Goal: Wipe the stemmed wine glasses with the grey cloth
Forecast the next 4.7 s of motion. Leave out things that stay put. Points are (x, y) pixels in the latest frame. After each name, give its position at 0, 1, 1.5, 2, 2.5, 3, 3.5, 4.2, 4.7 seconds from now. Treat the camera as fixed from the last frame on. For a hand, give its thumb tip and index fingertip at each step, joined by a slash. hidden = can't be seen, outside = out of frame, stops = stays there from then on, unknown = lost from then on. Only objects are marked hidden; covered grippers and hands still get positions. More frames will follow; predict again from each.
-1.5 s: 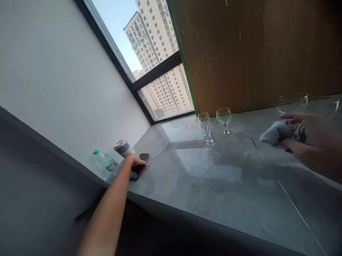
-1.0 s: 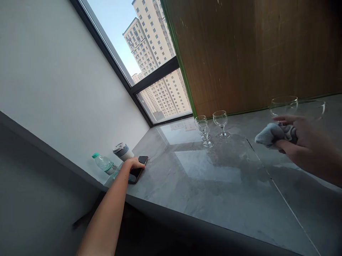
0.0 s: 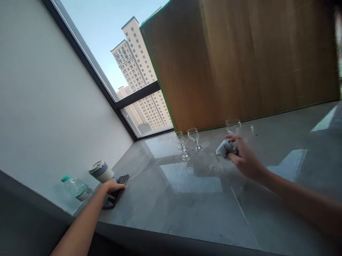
grey cloth: (226, 148) (219, 158) (220, 154) (226, 147) (213, 150) (219, 157) (217, 155) (215, 157) (215, 158)
stemmed wine glass: (183, 149) (189, 150) (204, 150) (211, 151) (203, 151) (211, 156) (210, 155) (209, 157) (210, 158)
right hand: (230, 153)/(225, 138) (223, 162)/(214, 142) (220, 158)/(218, 141) (224, 149)/(230, 136) (219, 157)/(218, 135) (216, 166)/(213, 137) (220, 162)/(214, 135) (221, 161)/(210, 140) (218, 163)/(209, 145)

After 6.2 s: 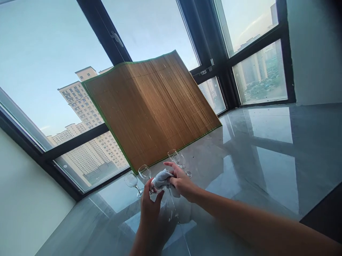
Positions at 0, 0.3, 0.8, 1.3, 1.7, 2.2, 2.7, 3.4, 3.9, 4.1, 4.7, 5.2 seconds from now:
grey cloth: (163, 179) (167, 172) (168, 199) (171, 196) (171, 201) (170, 202) (174, 229) stops
stemmed wine glass: (156, 184) (147, 185) (148, 183) (155, 186) (161, 187) (168, 177) (168, 178) (165, 179) (164, 175) (164, 175) (164, 168) (164, 168)
left hand: (161, 189)/(153, 180) (152, 186)/(147, 181) (151, 188)/(152, 178) (162, 190)/(157, 179) (168, 192)/(162, 177) (166, 191)/(168, 198) (176, 213)/(167, 222) (159, 196)/(160, 189) (158, 194)/(159, 188) (158, 194)/(159, 192) (156, 192)/(159, 191) (150, 189)/(145, 188)
right hand: (166, 179)/(163, 164) (171, 174)/(169, 160) (164, 192)/(164, 171) (164, 193)/(162, 172) (167, 192)/(164, 170) (171, 182)/(171, 162) (172, 182)/(169, 169) (174, 187)/(170, 171) (173, 187)/(172, 186) (173, 196)/(170, 190) (172, 194)/(171, 186) (165, 204)/(174, 187)

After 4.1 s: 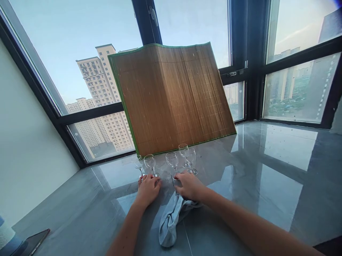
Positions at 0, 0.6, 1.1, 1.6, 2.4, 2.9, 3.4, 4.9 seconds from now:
grey cloth: (173, 216) (173, 216) (173, 216) (174, 198) (174, 175) (178, 173) (170, 177) (172, 181)
stemmed wine glass: (173, 164) (174, 157) stops
stemmed wine glass: (150, 164) (150, 164) (150, 164) (154, 167) (163, 172) (163, 176) (161, 176) (166, 179)
left hand: (160, 180)/(161, 179) (159, 178)/(161, 178) (153, 174)/(148, 172) (152, 167)/(154, 169) (165, 175)/(159, 169) (168, 175)/(167, 178) (161, 171)/(161, 179) (162, 174)/(159, 165)
right hand: (176, 185)/(174, 180) (175, 183)/(175, 176) (170, 191)/(180, 178) (181, 191)/(173, 177) (180, 180)/(173, 165) (180, 170)/(182, 155) (172, 182)/(170, 161) (171, 187)/(165, 165)

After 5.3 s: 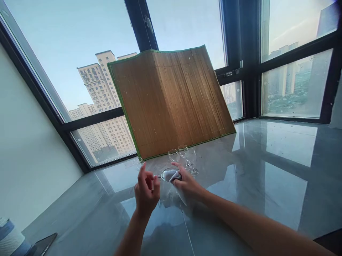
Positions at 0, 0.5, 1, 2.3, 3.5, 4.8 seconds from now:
grey cloth: (172, 177) (174, 181) (174, 182) hidden (175, 191) (170, 184)
stemmed wine glass: (166, 176) (158, 183) (153, 188) (147, 209) (145, 216) (138, 213)
left hand: (156, 177)/(146, 163) (153, 177)/(140, 162) (160, 180)/(160, 186) (163, 185)/(165, 182) (169, 193)/(164, 182) (166, 186)/(160, 177)

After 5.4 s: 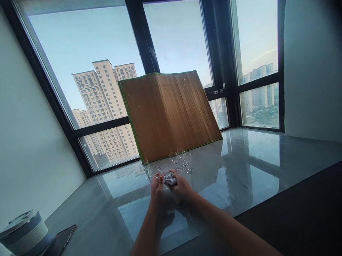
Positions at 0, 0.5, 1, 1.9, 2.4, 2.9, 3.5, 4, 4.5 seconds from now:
grey cloth: (170, 181) (174, 180) (175, 179) (172, 188) (175, 181) (174, 179) (172, 177) (172, 176) (175, 175)
stemmed wine glass: (158, 174) (170, 174) (175, 169) (178, 164) stops
stemmed wine glass: (146, 169) (146, 169) (146, 169) (146, 169) (146, 169) (148, 173) (161, 179) (163, 178) (165, 179)
left hand: (160, 176)/(162, 173) (173, 182)/(170, 173) (175, 183)/(173, 174) (156, 184)/(154, 180) (146, 179)/(143, 179) (151, 175)/(147, 174) (165, 185)/(162, 174) (168, 185)/(165, 174) (170, 186)/(167, 174)
right hand: (168, 184)/(167, 172) (172, 183)/(172, 175) (176, 182)/(176, 174) (174, 191)/(171, 186) (178, 184)/(176, 180) unknown

